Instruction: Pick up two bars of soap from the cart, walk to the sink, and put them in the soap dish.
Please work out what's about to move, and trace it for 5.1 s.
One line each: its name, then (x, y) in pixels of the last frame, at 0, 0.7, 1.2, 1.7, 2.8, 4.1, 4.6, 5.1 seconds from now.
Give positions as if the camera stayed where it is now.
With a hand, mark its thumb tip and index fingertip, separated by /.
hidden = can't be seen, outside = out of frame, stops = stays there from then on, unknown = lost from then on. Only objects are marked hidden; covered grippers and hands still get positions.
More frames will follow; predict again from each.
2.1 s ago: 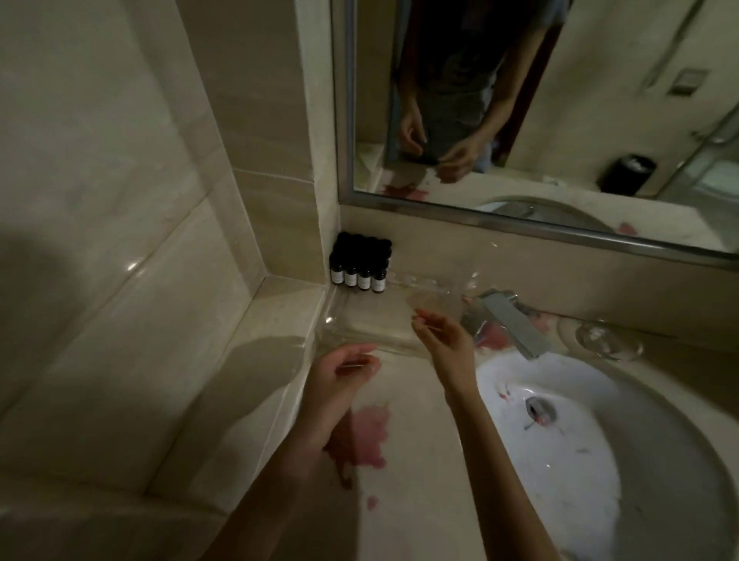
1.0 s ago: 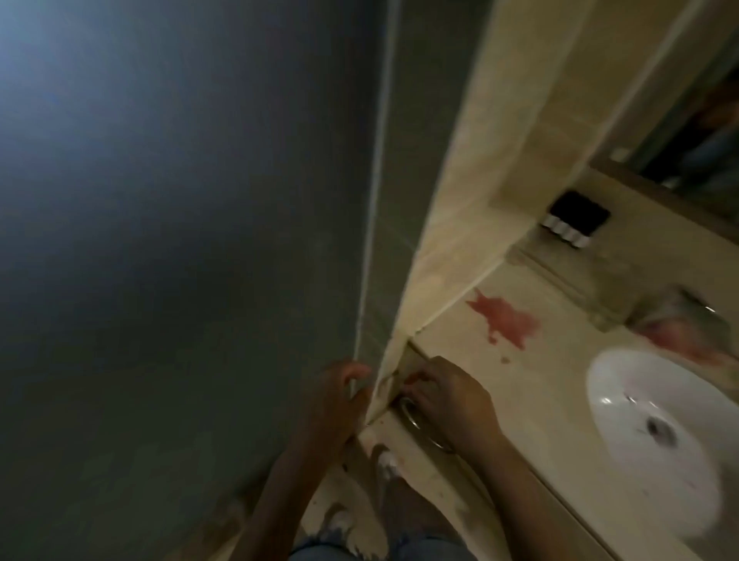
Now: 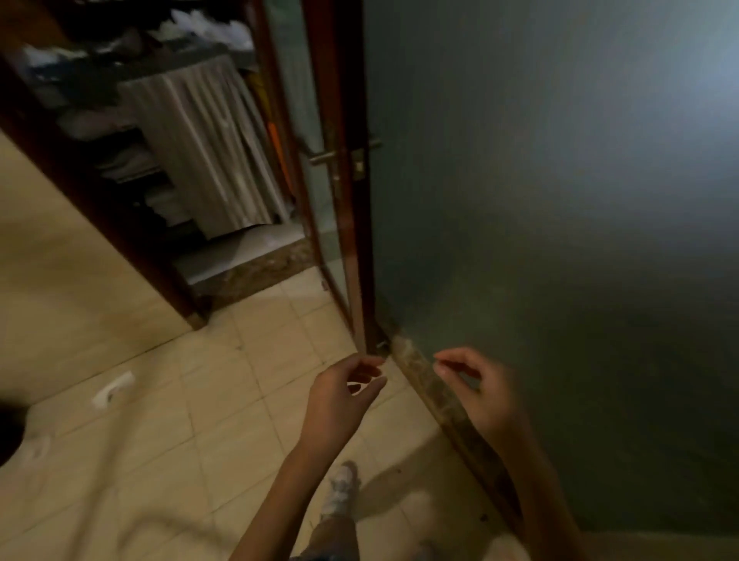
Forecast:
left hand: (384, 378)/(387, 364) (81, 335)/(77, 322) (65, 285)/(61, 275) (93, 158)/(91, 150) (98, 102)/(98, 96) (105, 67)/(102, 60) (75, 59)/(73, 54) (61, 68)/(58, 62)
right hand: (437, 371)/(433, 361) (112, 314)/(102, 302) (94, 267)/(87, 262) (109, 136)/(105, 133) (91, 80)/(91, 81) (109, 63)/(104, 60) (75, 48)/(72, 47) (72, 59)/(73, 62)

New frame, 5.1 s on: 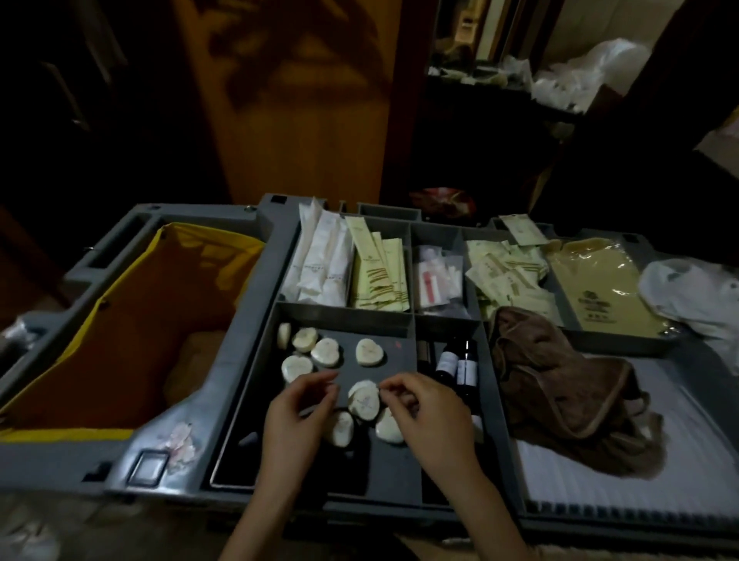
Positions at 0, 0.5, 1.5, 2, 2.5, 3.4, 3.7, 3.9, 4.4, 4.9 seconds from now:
white heart-shaped soap bar: (368, 352) (368, 352) (357, 352) (327, 356) (318, 369) (306, 368) (304, 370) (303, 369) (301, 369) (309, 370)
white heart-shaped soap bar: (326, 352) (326, 352) (326, 352) (326, 352) (326, 352) (326, 352) (325, 353) (326, 353) (330, 330) (342, 329)
left hand: (337, 389)/(340, 375) (331, 393)/(330, 372) (331, 391)/(329, 368) (324, 383)/(311, 359) (318, 376)/(316, 367) (304, 374)/(303, 368) (304, 373)/(302, 363) (302, 372)/(303, 361) (303, 373)/(305, 367) (311, 375)/(309, 369)
right hand: (380, 389)/(378, 390) (365, 353)/(363, 346) (350, 358)/(361, 335) (327, 352)/(325, 344) (321, 357)/(319, 352) (317, 356)/(330, 334) (316, 367)/(326, 340) (319, 367)/(326, 344) (330, 329)/(324, 325) (340, 326)/(339, 311)

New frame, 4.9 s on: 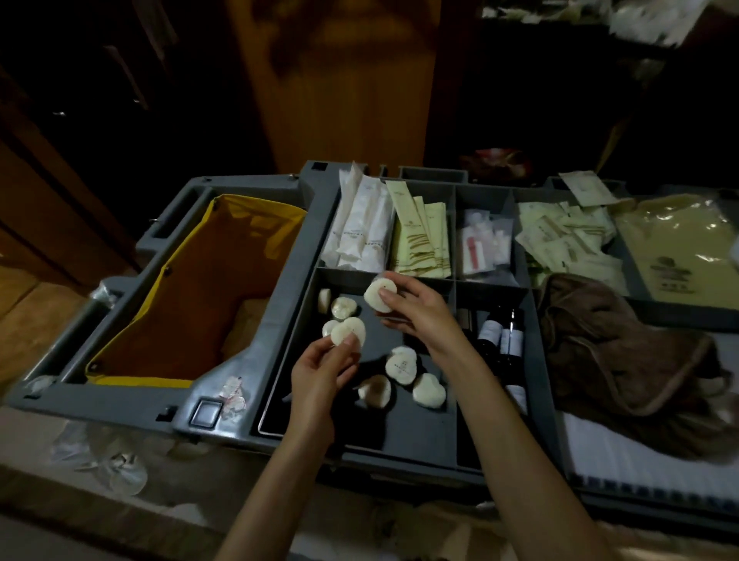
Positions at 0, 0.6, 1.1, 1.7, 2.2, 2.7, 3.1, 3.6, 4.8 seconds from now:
white heart-shaped soap bar: (349, 333) (584, 411) outside hidden hidden hidden hidden hidden hidden
white heart-shaped soap bar: (381, 294) (736, 500) hidden hidden hidden hidden hidden hidden hidden
left hand: (350, 337)/(348, 332) (593, 428)/(578, 409) outside unknown
right hand: (379, 290)/(378, 276) (663, 461)/(673, 449) unknown

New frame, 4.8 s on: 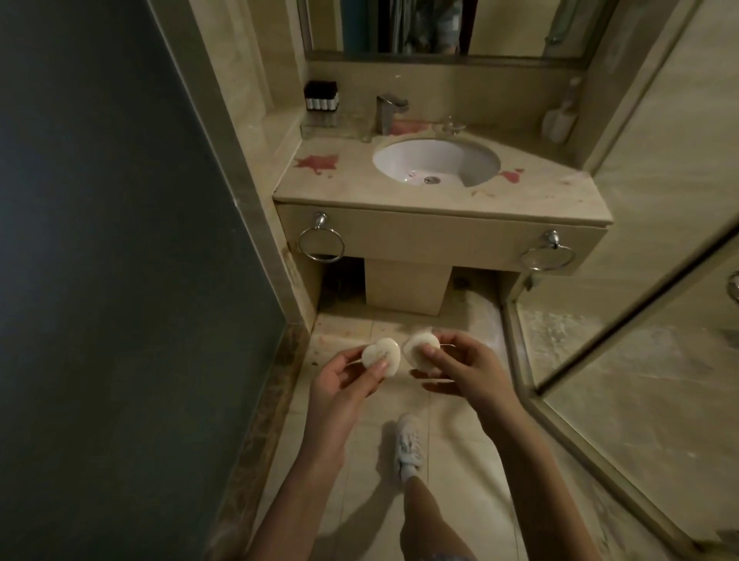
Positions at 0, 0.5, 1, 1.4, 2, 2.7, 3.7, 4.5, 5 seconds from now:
white heart-shaped soap bar: (381, 357) (406, 190) (425, 159) (426, 117) (438, 102) (446, 110) (453, 114) stops
white heart-shaped soap bar: (421, 350) (434, 183) (447, 157) (443, 118) (452, 100) (466, 106) (462, 117) stops
left hand: (388, 363)/(376, 343) (413, 192)/(402, 187) (429, 160)/(424, 157) (430, 115)/(426, 116) (440, 99)/(438, 102) (449, 107)/(443, 110) (453, 112)/(450, 110) (454, 114)/(450, 112) (450, 109)/(446, 107)
right hand: (423, 347)/(422, 339) (434, 185)/(434, 182) (447, 158)/(445, 157) (443, 118)/(442, 120) (452, 100)/(452, 101) (465, 106)/(466, 107) (461, 117)/(466, 119) (461, 119)/(468, 121) (467, 108)/(472, 111)

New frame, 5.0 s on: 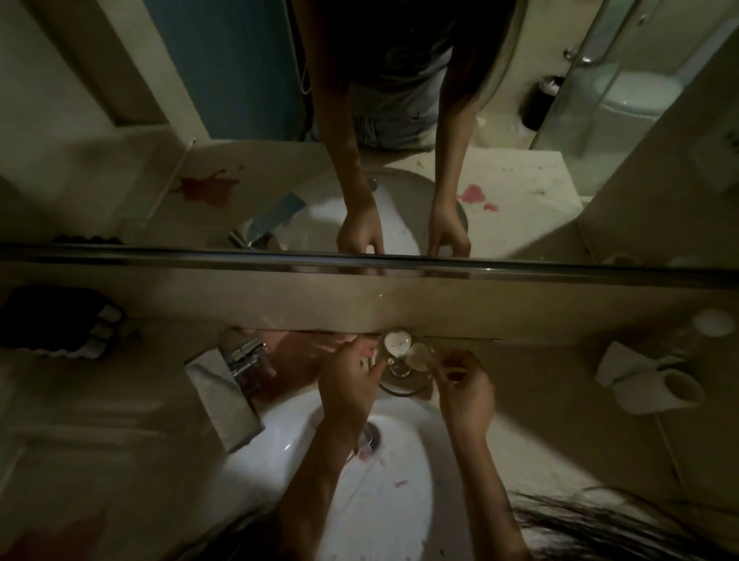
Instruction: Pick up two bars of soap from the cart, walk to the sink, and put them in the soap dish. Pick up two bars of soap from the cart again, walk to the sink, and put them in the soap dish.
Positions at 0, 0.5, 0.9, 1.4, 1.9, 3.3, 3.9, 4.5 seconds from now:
left hand: (387, 359)/(376, 343) (350, 461)/(347, 449) outside outside outside unknown
right hand: (429, 355)/(441, 359) (449, 468)/(455, 462) outside outside outside unknown

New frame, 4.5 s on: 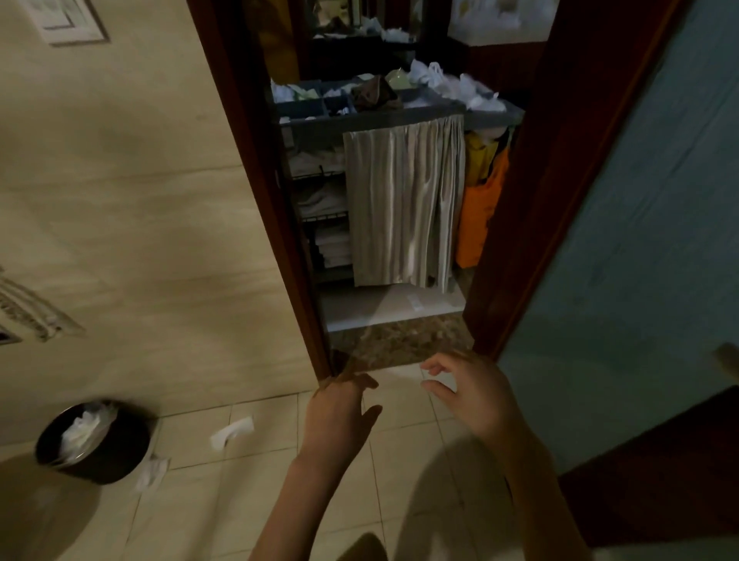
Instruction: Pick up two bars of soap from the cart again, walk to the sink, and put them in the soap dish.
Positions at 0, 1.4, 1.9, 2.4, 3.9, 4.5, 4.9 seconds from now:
left hand: (385, 398)/(382, 373) (348, 174)/(350, 172) (343, 137)/(340, 131) (310, 111)/(306, 101) (294, 121)/(285, 120) stops
right hand: (422, 379)/(421, 365) (365, 163)/(364, 161) (356, 125)/(352, 123) (330, 109)/(328, 107) (290, 119)/(289, 118) (286, 120)/(279, 117) (286, 122)/(279, 117)

